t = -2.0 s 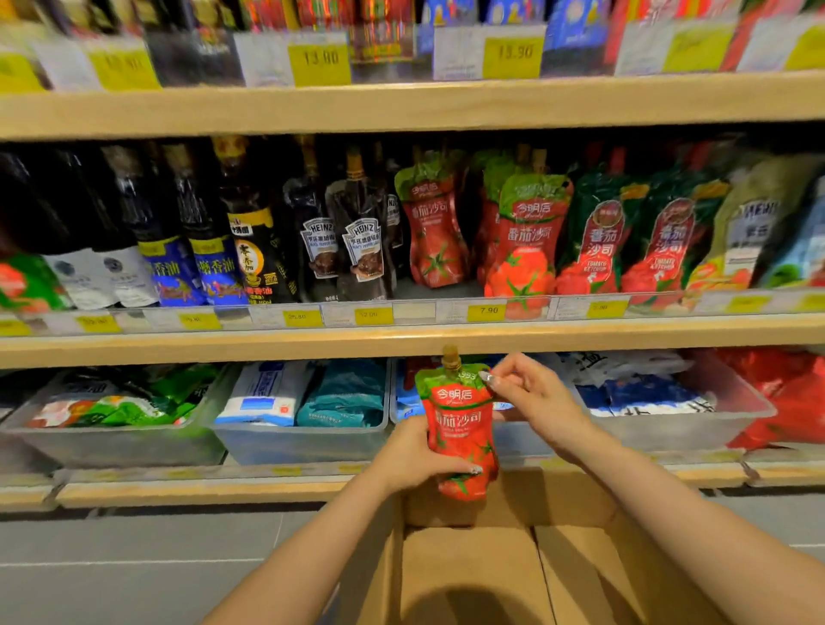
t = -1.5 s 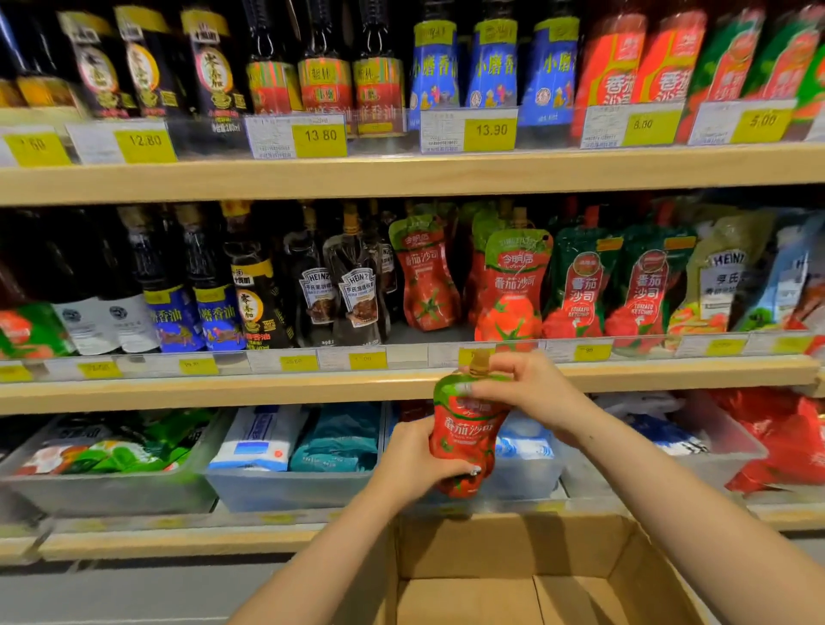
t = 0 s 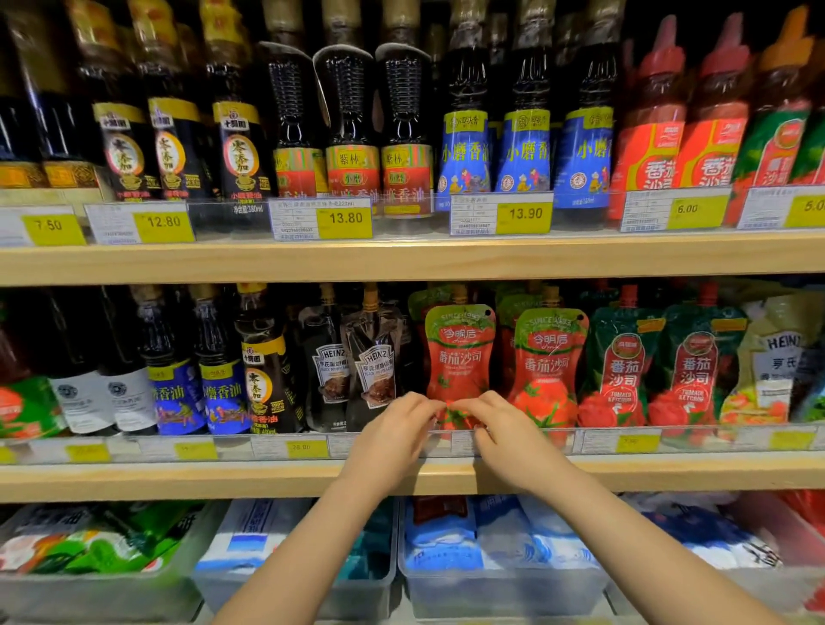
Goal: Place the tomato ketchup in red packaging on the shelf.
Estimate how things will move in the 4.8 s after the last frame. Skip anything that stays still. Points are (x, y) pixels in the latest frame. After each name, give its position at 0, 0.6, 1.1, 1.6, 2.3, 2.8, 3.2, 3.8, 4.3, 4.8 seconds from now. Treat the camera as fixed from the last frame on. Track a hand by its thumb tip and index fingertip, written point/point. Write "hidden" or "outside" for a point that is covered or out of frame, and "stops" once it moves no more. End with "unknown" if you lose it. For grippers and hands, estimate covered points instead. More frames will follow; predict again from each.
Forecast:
red ketchup pouch with green top: (459, 362) (464, 353) (452, 344) stops
red ketchup pouch with green top: hidden hidden hidden hidden outside outside outside (511, 588) (521, 537) (524, 514)
left hand: (433, 416)/(446, 392) (423, 437)/(430, 402) (409, 447)/(400, 408) (418, 569)/(424, 520) outside outside outside outside/(483, 569) (518, 614)/(503, 537) (531, 593)/(521, 531)
right hand: (473, 418)/(446, 392) (470, 409)/(459, 388) (458, 398)/(458, 419) (462, 495)/(444, 459) outside outside outside (523, 580)/(514, 535) (524, 475)/(529, 471) (530, 508)/(517, 480)

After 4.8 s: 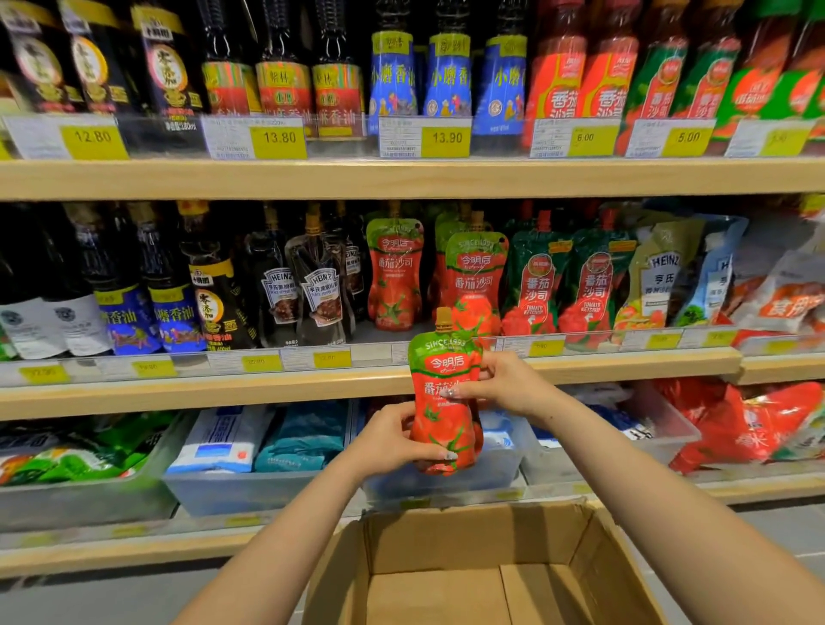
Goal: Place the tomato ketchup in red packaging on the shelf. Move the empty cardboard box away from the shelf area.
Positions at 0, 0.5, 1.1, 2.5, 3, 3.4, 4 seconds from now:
red ketchup pouch with green top: (446, 398) (418, 284) (386, 282) (381, 295) stops
open brown cardboard box: (477, 576) (477, 576) (477, 576) outside outside outside hidden
left hand: (450, 456)/(446, 414) (412, 328)/(408, 296) (391, 309)/(371, 312) outside/(342, 543) (410, 620)/(384, 541) (516, 530)/(530, 386) unknown
right hand: (450, 393)/(442, 373) (410, 306)/(419, 292) (386, 299)/(403, 291) outside/(624, 582) outside/(732, 624) outside unknown

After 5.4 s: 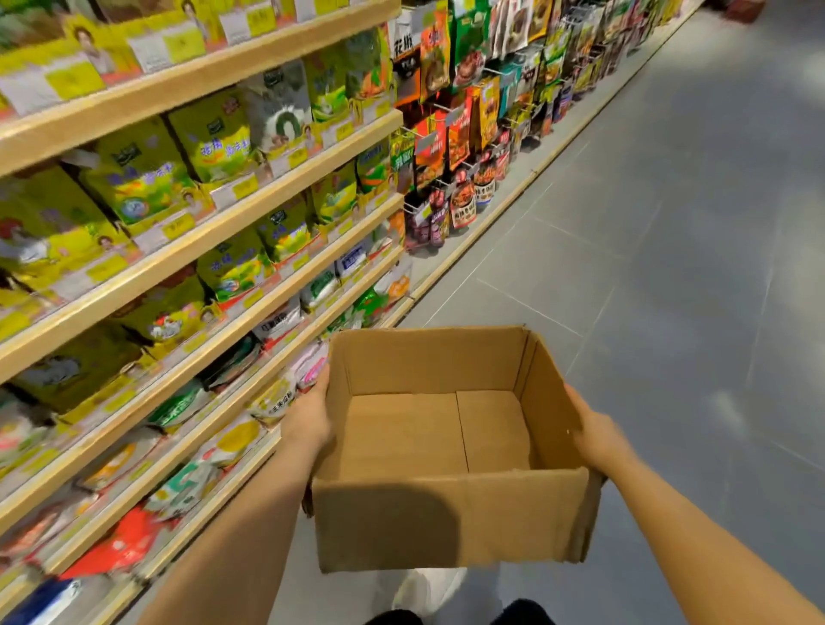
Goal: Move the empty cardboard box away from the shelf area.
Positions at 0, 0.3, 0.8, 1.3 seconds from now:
open brown cardboard box: (449, 441) (487, 371) (466, 334) (438, 354)
left hand: (327, 414)/(323, 356) (386, 370)/(366, 322) (400, 363)/(367, 343) (397, 380)/(373, 374)
right hand: (574, 423)/(563, 377) (571, 337)/(565, 301) (513, 285)/(508, 283) (482, 317)/(471, 312)

